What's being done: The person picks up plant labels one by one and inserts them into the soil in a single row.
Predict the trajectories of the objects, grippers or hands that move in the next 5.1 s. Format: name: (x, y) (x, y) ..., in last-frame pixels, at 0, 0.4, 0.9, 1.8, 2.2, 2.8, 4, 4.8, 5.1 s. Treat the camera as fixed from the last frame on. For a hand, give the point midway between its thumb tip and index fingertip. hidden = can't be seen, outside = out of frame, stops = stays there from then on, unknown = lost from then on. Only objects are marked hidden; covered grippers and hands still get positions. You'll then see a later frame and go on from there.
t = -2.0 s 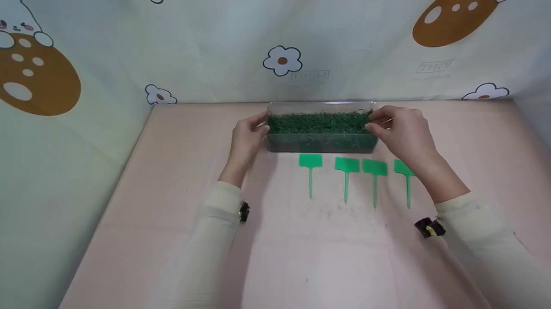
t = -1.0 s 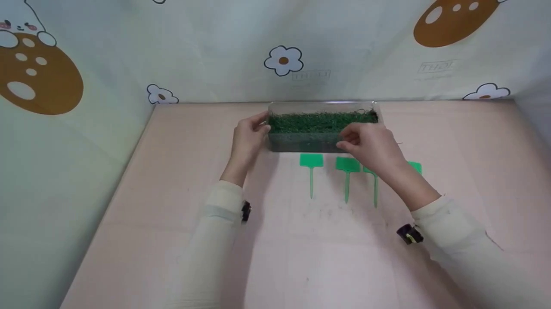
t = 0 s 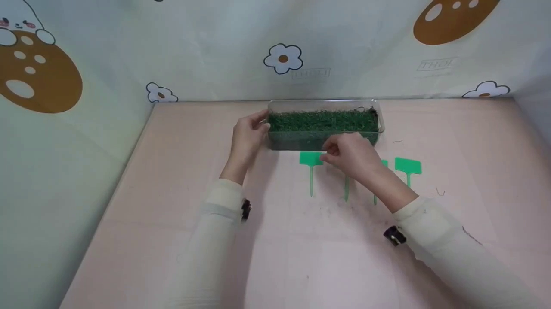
green T-shaped plant label: (312, 163) (312, 163) (312, 163) (312, 163) (310, 163) (305, 163) (298, 158) (298, 150) (297, 147)
right hand: (319, 157) (313, 163) (311, 167) (307, 179) (307, 184) (311, 183) (306, 177) (306, 170) (306, 167)

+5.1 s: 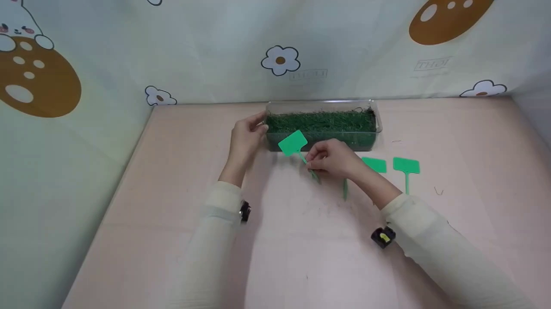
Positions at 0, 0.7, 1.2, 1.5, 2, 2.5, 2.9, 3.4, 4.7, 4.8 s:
green T-shaped plant label: (295, 148) (294, 137) (290, 128) (290, 124) (288, 116) (285, 109) (284, 100) (288, 91) (277, 104) (276, 106)
right hand: (304, 167) (301, 159) (297, 151) (294, 146) (291, 138) (289, 132) (286, 122) (283, 113) (276, 118) (276, 120)

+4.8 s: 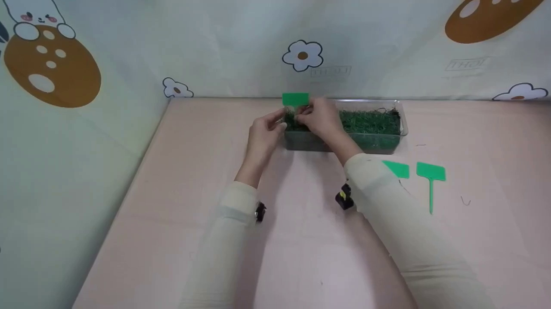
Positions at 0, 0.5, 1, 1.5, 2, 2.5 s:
right hand: (295, 117) (295, 121) (296, 121) (292, 119) (295, 116) (305, 115)

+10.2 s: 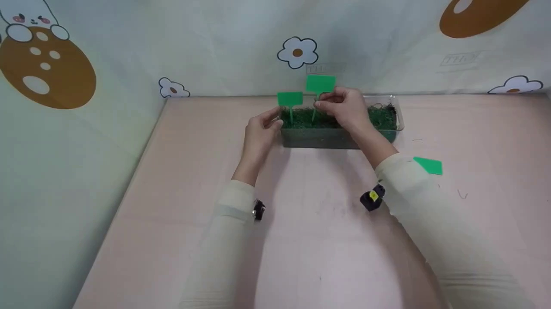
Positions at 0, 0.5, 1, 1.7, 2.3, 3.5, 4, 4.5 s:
green T-shaped plant label: (319, 89) (317, 96) (315, 96) (314, 101) stops
right hand: (313, 103) (312, 109) (312, 108) (311, 113) (314, 115) (333, 109) (349, 106) (360, 105)

